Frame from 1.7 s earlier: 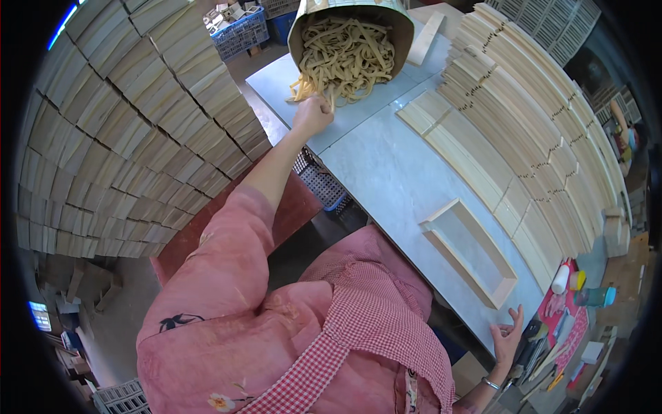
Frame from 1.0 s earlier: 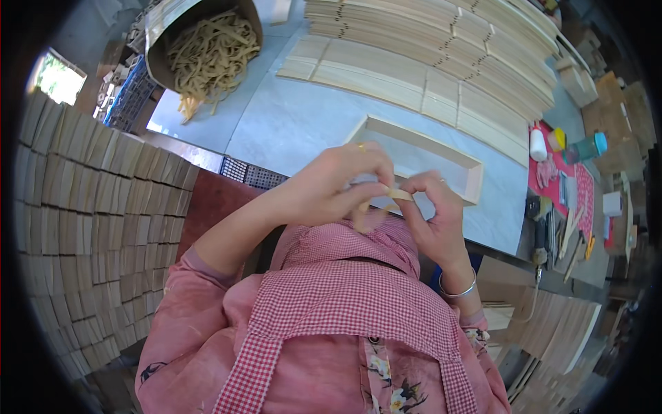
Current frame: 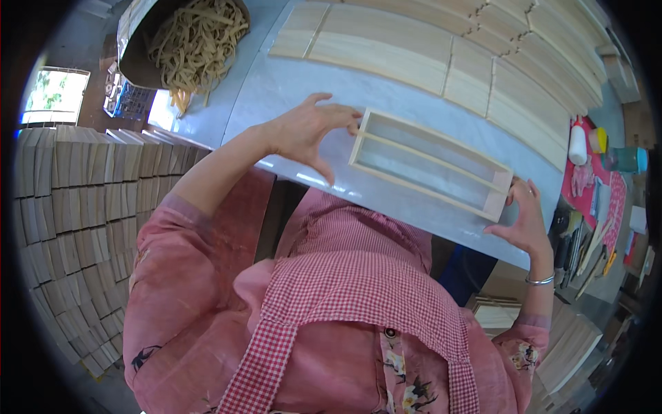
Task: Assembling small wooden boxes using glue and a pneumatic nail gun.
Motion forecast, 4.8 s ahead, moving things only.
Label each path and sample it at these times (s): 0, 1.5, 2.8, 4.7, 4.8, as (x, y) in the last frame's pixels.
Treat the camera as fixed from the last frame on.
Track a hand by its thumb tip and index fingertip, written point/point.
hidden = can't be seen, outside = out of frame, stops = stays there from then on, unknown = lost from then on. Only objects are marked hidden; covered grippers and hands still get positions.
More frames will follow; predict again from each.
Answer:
rectangular wooden box frame: (432, 165) (433, 164) (409, 156) (433, 154) (433, 153)
white glue bottle with red nozzle: (577, 144) (577, 144) (577, 144) (409, 191) (409, 189)
left hand: (330, 187)/(339, 143) (341, 140)/(354, 130) (327, 162)/(334, 118) (362, 165)/(360, 130) (361, 165)/(359, 131)
right hand: (486, 232)/(512, 211) (509, 203)/(510, 200) (512, 190)/(537, 150) (407, 204)/(439, 173) (406, 203)/(438, 172)

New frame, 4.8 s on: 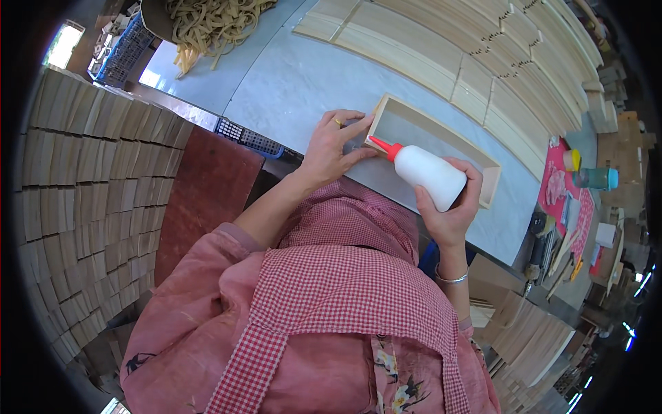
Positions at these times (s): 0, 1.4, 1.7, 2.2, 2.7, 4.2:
white glue bottle with red nozzle: (426, 174) (488, 180) (506, 199) (516, 215) (503, 251) (478, 239)
right hand: (417, 188)/(452, 161) (474, 186)/(507, 177) (493, 203)/(523, 199) (505, 218)/(532, 218) (491, 254)/(520, 253) (466, 243)/(497, 240)

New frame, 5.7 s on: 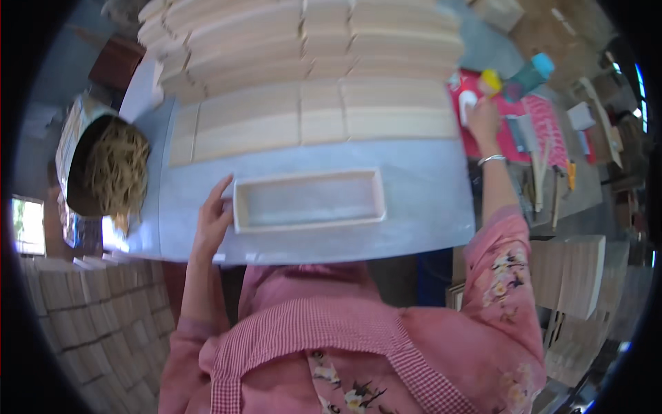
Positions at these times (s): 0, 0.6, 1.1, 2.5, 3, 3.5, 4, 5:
rectangular wooden box frame: (309, 201) (307, 204) (294, 196) (301, 205) stops
wide thin wooden panel: hidden hidden hidden (550, 301) (307, 198) (305, 195) (305, 199) (296, 206)
left hand: (231, 211)/(230, 184) (233, 202)/(239, 178) (224, 197)/(222, 180) (203, 221)/(200, 209) (244, 229)/(235, 215) (245, 225)/(239, 216) (241, 227)/(236, 220) (209, 239)/(207, 234)
right hand: (463, 103)/(473, 105) (383, 189)/(381, 190) (381, 183)/(384, 183) (514, 304)/(522, 305) (382, 218)/(363, 183) (376, 210)/(355, 178) (388, 216)/(385, 195) (455, 176)/(458, 171)

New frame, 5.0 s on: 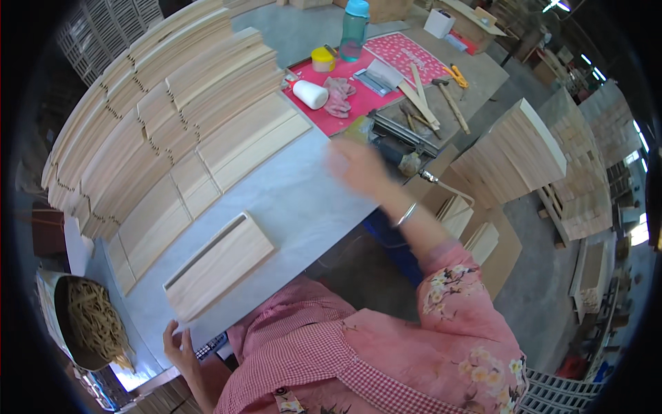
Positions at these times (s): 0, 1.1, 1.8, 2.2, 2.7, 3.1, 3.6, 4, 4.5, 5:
narrow wooden strip: (418, 103) (223, 224) (208, 231) (208, 234) (210, 236) (208, 243) (207, 245) (207, 245) (198, 255) (199, 256)
left hand: (182, 330)/(180, 327) (162, 284)/(148, 267) (165, 279)/(164, 273) (166, 278)/(165, 272) (166, 274)/(168, 270) (166, 282)/(169, 278) (168, 291)/(172, 287) (169, 289)/(158, 280) (260, 267)/(239, 247) (260, 266)/(238, 249)
right hand: (335, 161)/(336, 154) (273, 216)/(264, 216) (254, 197)/(251, 195) (255, 198)/(252, 196) (256, 192)/(255, 193) (262, 195)/(261, 195) (267, 212)/(264, 208) (267, 216)/(264, 208) (262, 227)/(258, 217) (260, 230)/(255, 218)

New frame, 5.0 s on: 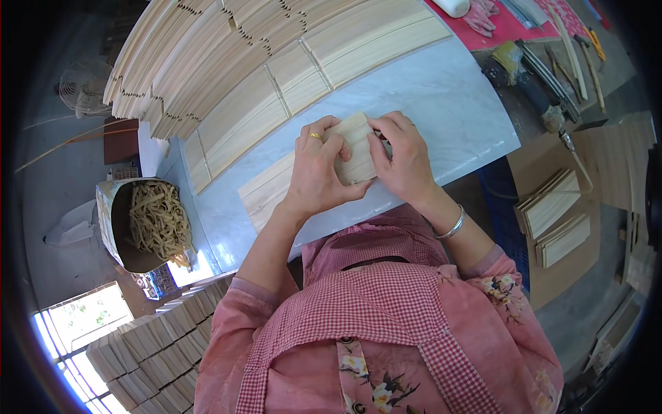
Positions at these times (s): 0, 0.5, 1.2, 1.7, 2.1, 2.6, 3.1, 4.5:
rectangular wooden box frame: (307, 174) (314, 173) (316, 172) (313, 169) (312, 178) (316, 178) (321, 173) (323, 176)
wide thin wooden panel: (309, 178) (317, 178) (319, 177) (315, 173) (314, 182) (318, 181) (324, 176) (326, 180)
narrow wooden strip: (290, 159) (289, 160) (290, 158) (290, 161) (291, 164) (309, 149) (315, 142) (319, 147)
yellow pneumatic nail gun: (528, 81) (528, 81) (528, 81) (528, 81) (520, 79) (524, 38) (483, 177) (465, 138)
left hand: (363, 181)/(341, 159) (361, 182)/(342, 160) (361, 183)/(340, 163) (363, 182)/(355, 126) (365, 181)/(348, 135) (373, 170)/(351, 140) (380, 163)/(357, 133) (379, 162)/(358, 132)
right hand: (373, 140)/(370, 126) (400, 169)/(398, 162) (399, 171)/(399, 169) (374, 148)/(371, 123) (507, 94)/(516, 68) (519, 69)/(526, 63) (450, 211)/(457, 203) (427, 173)/(439, 167)

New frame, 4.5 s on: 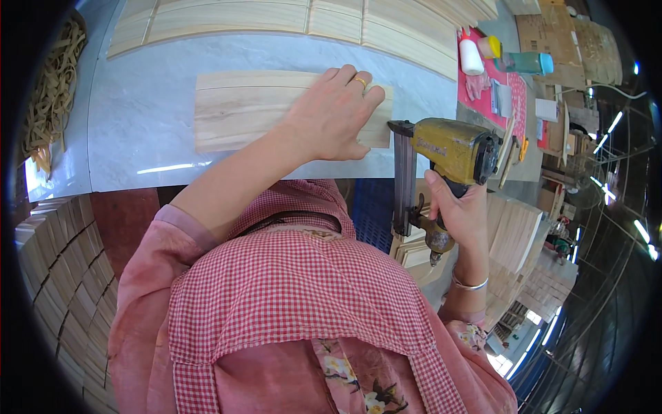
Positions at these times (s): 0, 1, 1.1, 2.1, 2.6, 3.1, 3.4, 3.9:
rectangular wooden box frame: (293, 113) (294, 113) (294, 113) (209, 122) (348, 105) stops
wide thin wooden panel: (293, 118) (294, 119) (294, 118) (212, 126) (350, 109) stops
narrow wooden strip: (292, 79) (291, 81) (292, 81) (213, 89) (350, 75) stops
yellow pneumatic nail gun: (447, 160) (453, 111) (453, 112) (463, 180) (454, 179) (439, 163) stops
left hand: (362, 133)/(368, 98) (361, 136)/(368, 97) (361, 135)/(369, 97) (220, 155)/(211, 108) (305, 137)/(314, 65) (287, 138)/(289, 73) (288, 139)/(295, 73) (291, 138)/(300, 72)
right hand: (430, 172)/(433, 172) (435, 129)/(439, 138) (435, 129)/(438, 138) (448, 185)/(451, 183) (437, 189)/(440, 191) (425, 180)/(429, 180) (423, 181)/(426, 181) (424, 180)/(428, 175)

